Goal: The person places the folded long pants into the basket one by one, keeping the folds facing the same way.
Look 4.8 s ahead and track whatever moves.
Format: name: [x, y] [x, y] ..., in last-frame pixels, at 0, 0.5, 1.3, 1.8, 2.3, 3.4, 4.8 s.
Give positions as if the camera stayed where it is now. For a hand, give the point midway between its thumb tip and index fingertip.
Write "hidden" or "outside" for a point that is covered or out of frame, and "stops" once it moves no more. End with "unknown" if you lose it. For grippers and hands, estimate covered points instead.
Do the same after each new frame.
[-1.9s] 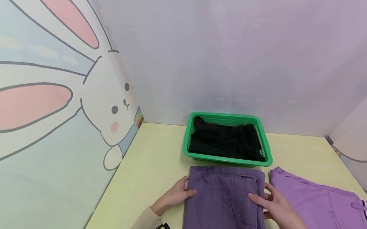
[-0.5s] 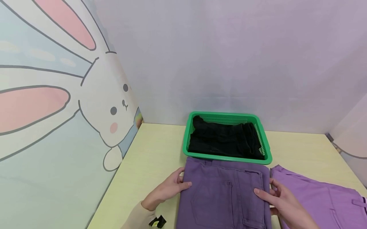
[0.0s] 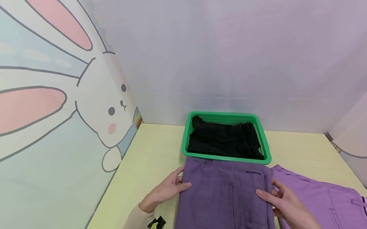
dark purple folded pants: [226, 199] [226, 199] [226, 196] [225, 192] [225, 185] [225, 168] [225, 154]
left hand: [191, 178] [191, 177] [190, 174] [188, 172] [187, 167] [189, 150] [193, 136]

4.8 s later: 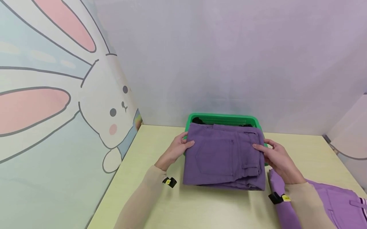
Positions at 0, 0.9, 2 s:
dark purple folded pants: [225, 155] [227, 147] [227, 141]
left hand: [194, 137] [196, 129] [199, 124]
right hand: [259, 143] [259, 135] [259, 129]

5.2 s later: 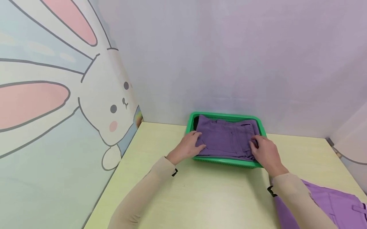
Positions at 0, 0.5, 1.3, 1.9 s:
left hand: [204, 140] [201, 146] [197, 164] [199, 176]
right hand: [254, 142] [253, 153] [254, 168] [257, 178]

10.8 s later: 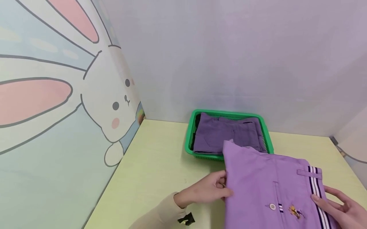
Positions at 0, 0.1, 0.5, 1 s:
light purple folded pants with striped waistband: [274, 196] [271, 193] [261, 185] [248, 176]
left hand: [236, 191] [233, 188] [222, 177] [210, 163]

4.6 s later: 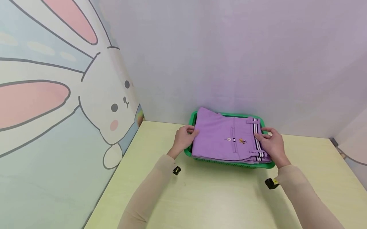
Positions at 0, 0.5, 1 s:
left hand: [198, 131] [200, 134] [205, 146]
right hand: [262, 132] [258, 139] [252, 152]

